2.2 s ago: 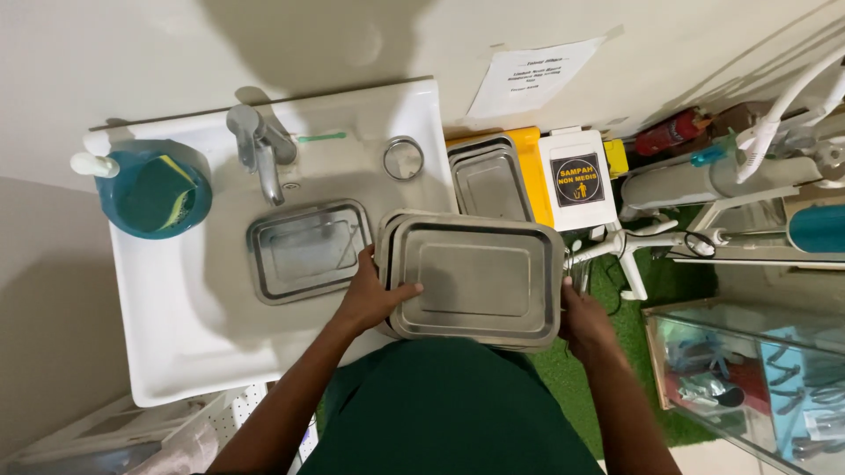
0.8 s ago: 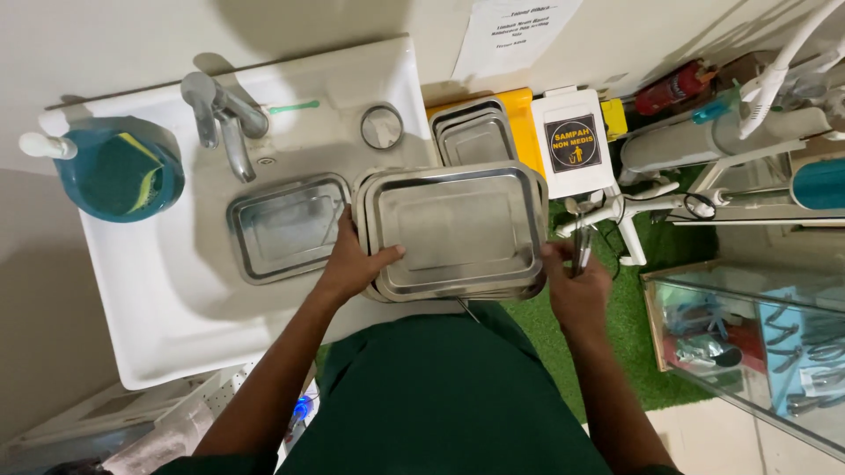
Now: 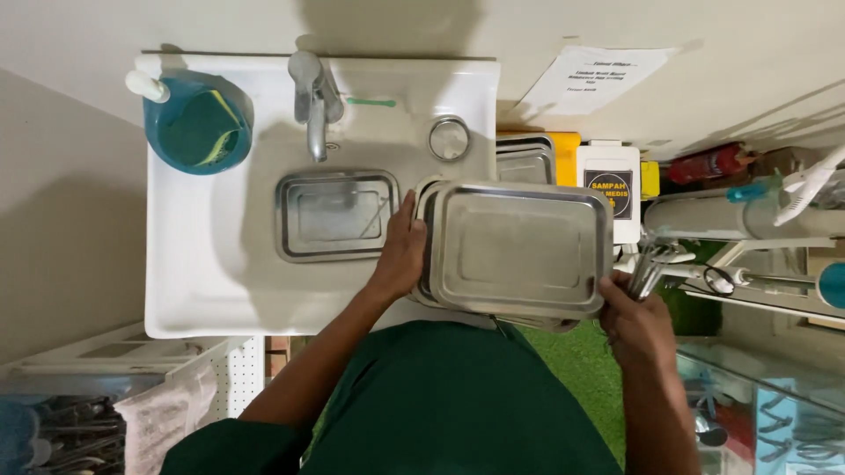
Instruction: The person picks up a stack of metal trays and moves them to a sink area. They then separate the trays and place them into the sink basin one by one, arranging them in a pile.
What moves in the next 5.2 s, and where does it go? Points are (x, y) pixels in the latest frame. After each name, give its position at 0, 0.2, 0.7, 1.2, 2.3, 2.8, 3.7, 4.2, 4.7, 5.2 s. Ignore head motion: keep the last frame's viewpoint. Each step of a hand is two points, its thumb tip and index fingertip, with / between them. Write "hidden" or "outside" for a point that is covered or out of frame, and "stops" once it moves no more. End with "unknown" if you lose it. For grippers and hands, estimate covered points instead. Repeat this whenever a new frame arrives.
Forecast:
steel tray: (520, 249) (510, 239) (488, 242) (483, 246) (307, 248) (349, 222) stops
bunch of metal dental instruments: (650, 269) (626, 269) (608, 266) (630, 269) (622, 265) (625, 268) (618, 268) (614, 267) stops
dental mirror, tweezers and probes: hidden hidden hidden hidden (523, 259) (523, 259) (523, 259) (534, 243) (507, 246) (499, 255)
left hand: (422, 221)/(409, 194) (410, 223)/(413, 201) (422, 237)/(413, 209) (414, 245)/(413, 222) (249, 272)/(257, 284) (308, 239)/(302, 246) (520, 305)/(533, 226) (515, 262)/(527, 221) (516, 260)/(520, 242) (516, 261)/(522, 236)
right hand: (604, 284)/(597, 287) (587, 280)/(580, 281) (579, 273)/(565, 280) (585, 270)/(605, 268) (578, 275)/(602, 267) (580, 277)/(609, 268) (577, 275)/(602, 269) (575, 275)/(596, 271) (575, 274)/(594, 271) (573, 274)/(590, 273)

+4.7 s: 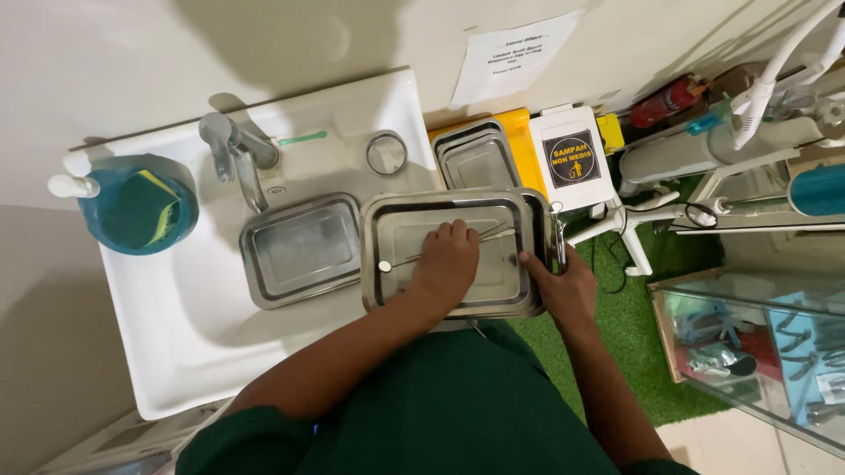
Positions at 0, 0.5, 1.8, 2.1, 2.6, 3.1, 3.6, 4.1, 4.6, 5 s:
steel tray: (446, 255) (446, 255) (448, 266) (447, 266) (442, 265) (437, 268) (437, 268) (445, 268) (445, 269) (434, 270)
bunch of metal dental instruments: (560, 240) (556, 241) (554, 249) (555, 249) (556, 246) (490, 234) (489, 238) (490, 243) (550, 250) (623, 239)
dental mirror, tweezers and probes: (456, 245) (452, 255) (435, 266) (441, 247) (449, 240) (468, 242) (474, 267) hidden hidden hidden
left hand: (466, 257)/(466, 238) (467, 258)/(466, 232) (439, 265)/(449, 266) (445, 258)/(456, 252) (452, 258)/(460, 251) (468, 269)/(466, 257) (469, 288)/(466, 261) (393, 271)/(360, 258) (395, 276)/(376, 254) (390, 277)/(376, 257)
right hand: (522, 257)/(544, 248) (521, 258)/(540, 252) (521, 268)/(546, 255) (522, 269)/(548, 256) (521, 259)/(549, 245) (453, 254)/(461, 258) (476, 250)/(471, 251) (476, 247)/(470, 253) (551, 227)/(536, 230) (635, 214)/(619, 218)

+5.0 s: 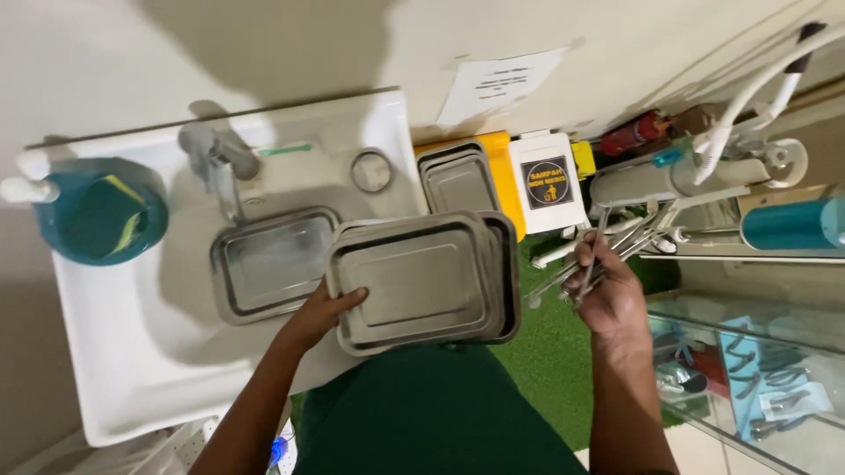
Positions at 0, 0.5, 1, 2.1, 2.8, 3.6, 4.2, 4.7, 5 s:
steel tray: (408, 284) (385, 277) (375, 310) (384, 317) (431, 257) (456, 237) (361, 216) (281, 235) (281, 226)
steel tray: hidden hidden hidden hidden hidden hidden (451, 270) (435, 216) (435, 217)
bunch of metal dental instruments: (591, 261) (532, 183) (460, 180) (460, 170) (475, 162) stops
left hand: (363, 291)/(349, 268) (343, 278)/(340, 276) (334, 289)/(320, 285) (349, 289)/(327, 282) (388, 261)/(364, 246) (360, 229)/(356, 241) (382, 254)/(358, 231) (385, 249)/(355, 222) (383, 247)/(350, 220)
right hand: (604, 238)/(588, 241) (528, 175)/(524, 180) (462, 176)/(468, 174) (464, 172)/(468, 150) (501, 252)/(532, 218) (531, 236)/(532, 232) (446, 188)/(447, 172) (324, 206)/(334, 201) (327, 211)/(338, 211)

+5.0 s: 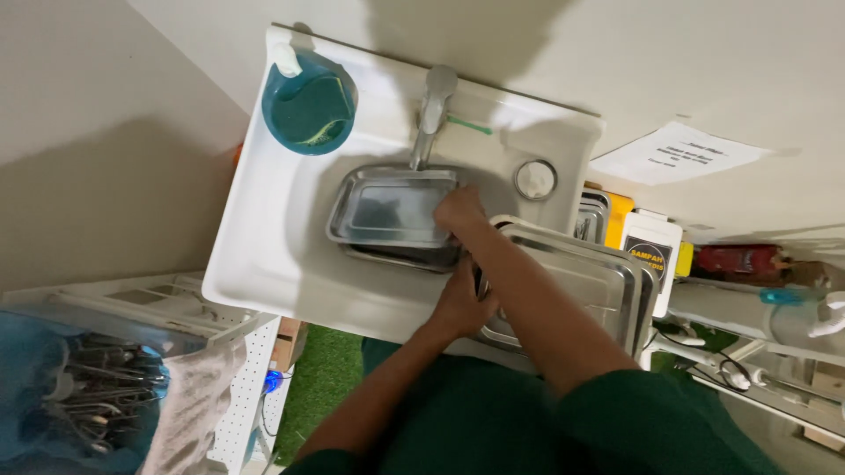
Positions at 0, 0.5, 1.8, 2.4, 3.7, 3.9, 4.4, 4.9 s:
steel tray: (568, 290) (574, 297) (559, 305) (560, 307) (552, 301) (556, 299) (566, 294) (581, 295)
few thin dental instruments: hidden (568, 311) (527, 315) (542, 312) (610, 227) (600, 228) hidden hidden
left hand: (504, 291)/(481, 248) (500, 291)/(488, 270) (494, 271)/(481, 254) (493, 272)/(483, 255) (523, 283)/(474, 243) (524, 281)/(473, 237) (531, 281)/(483, 233) (539, 294)/(504, 240)
right hand: (445, 217)/(453, 222) (439, 238)/(449, 235) (545, 332)/(547, 320) (546, 334)/(551, 315) (607, 236)/(600, 236) (599, 244)/(601, 242) (629, 247)/(633, 242) (635, 378)/(635, 378)

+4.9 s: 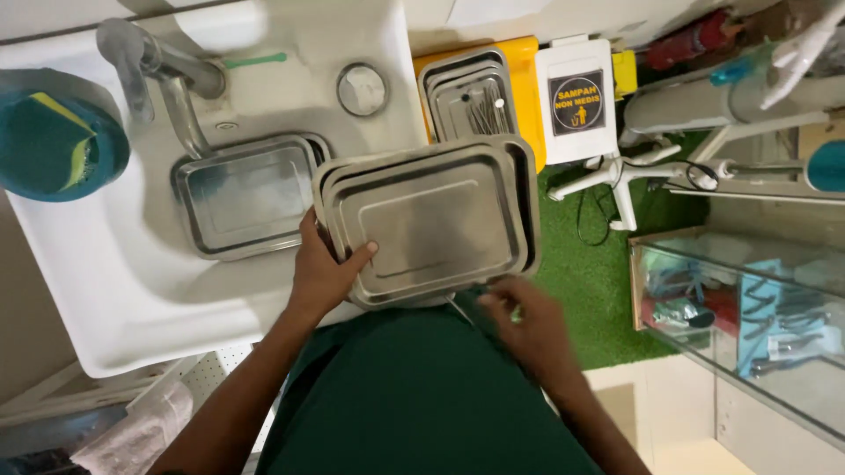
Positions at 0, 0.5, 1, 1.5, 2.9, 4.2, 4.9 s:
steel tray: (422, 224) (407, 263) (383, 282) (396, 259) (242, 219) (163, 254) (163, 254)
steel tray: hidden hidden hidden hidden (380, 266) (390, 284) (259, 266)
left hand: (371, 248)/(317, 204) (372, 249)/(318, 207) (372, 248)/(305, 201) (351, 235)/(340, 236) (210, 220)/(199, 229) (348, 239)/(334, 235) (222, 264)/(225, 268)
right hand: (492, 292)/(497, 289) (477, 298)/(503, 281) (486, 288)/(523, 231) (528, 225)/(527, 215) (512, 237)/(528, 224) (509, 236)/(519, 223) (512, 237)/(521, 225)

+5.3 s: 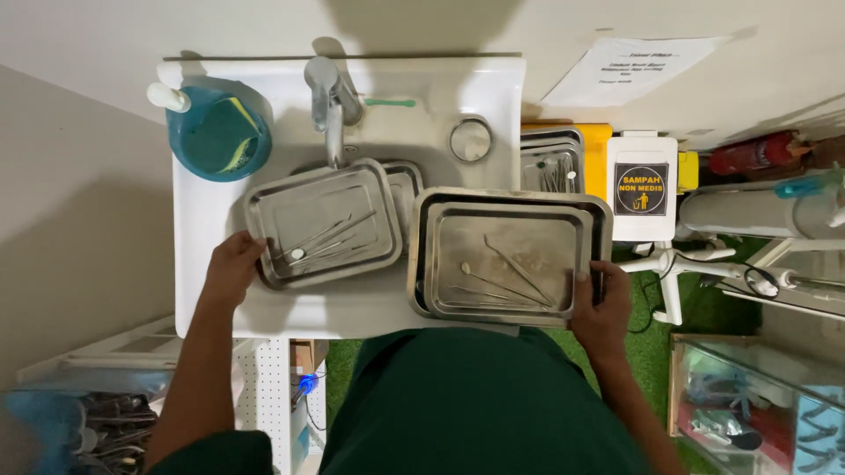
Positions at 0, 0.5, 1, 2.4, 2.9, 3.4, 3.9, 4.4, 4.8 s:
steel tray: (323, 224) (351, 206) (372, 200) (404, 179) (404, 179) hidden hidden hidden hidden
steel tray: (507, 261) (507, 258) (505, 255) (352, 229) (320, 211) (348, 209) (365, 207) stops
large shiny steel tray: (512, 199) (514, 197) (512, 197) (513, 249) (513, 250) (516, 252) (515, 250) (510, 252) (499, 252)
left hand: (264, 241)/(264, 244) (307, 218)/(303, 226) (329, 211)/(324, 210) (291, 232)/(284, 223) (271, 223)/(261, 221) (299, 216)/(289, 209) (318, 210)/(301, 205) (429, 250)/(407, 240) (414, 241)/(399, 231)
right hand: (583, 273)/(595, 265) (584, 272)/(595, 265) (585, 271)/(593, 264) (593, 269)/(614, 248) (592, 270)/(611, 251) (592, 273)/(612, 255) (591, 271)/(608, 254) (586, 273)/(604, 254) (598, 274)/(601, 257)

